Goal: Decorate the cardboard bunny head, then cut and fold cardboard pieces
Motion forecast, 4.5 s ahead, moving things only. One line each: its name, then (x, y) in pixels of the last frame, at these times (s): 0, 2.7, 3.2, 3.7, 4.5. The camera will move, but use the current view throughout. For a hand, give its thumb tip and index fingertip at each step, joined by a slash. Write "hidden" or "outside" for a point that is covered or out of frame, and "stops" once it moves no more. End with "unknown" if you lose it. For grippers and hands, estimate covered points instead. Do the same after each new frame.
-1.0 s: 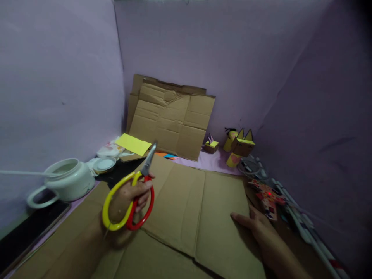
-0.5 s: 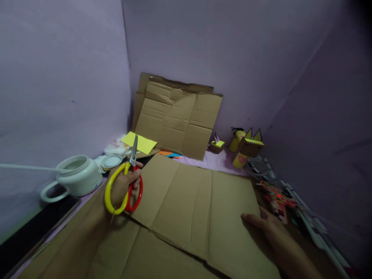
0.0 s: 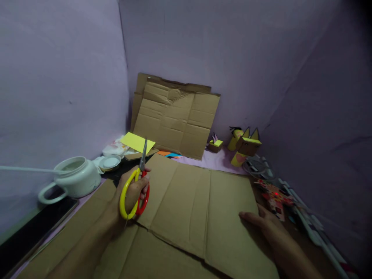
red and yellow scissors: (138, 183) hidden hidden (186, 272) (189, 277)
creased cardboard sheet: (195, 213) (202, 201) stops
right hand: (239, 211)/(238, 197) (254, 213)/(243, 201) (254, 214)/(246, 203) (251, 213)/(247, 207) (250, 213)/(247, 208)

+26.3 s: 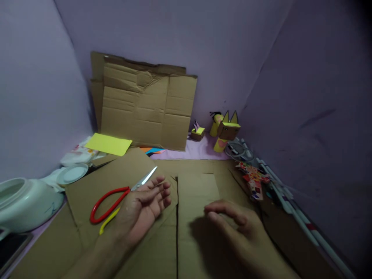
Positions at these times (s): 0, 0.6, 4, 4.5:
large torn cardboard sheet: (147, 107) (147, 107) (130, 104) (127, 101)
left hand: (160, 189)/(162, 177) (168, 202)/(168, 188) unknown
right hand: (210, 215)/(204, 214) (189, 215)/(182, 216) (167, 125)/(171, 124) (206, 168)/(206, 162)

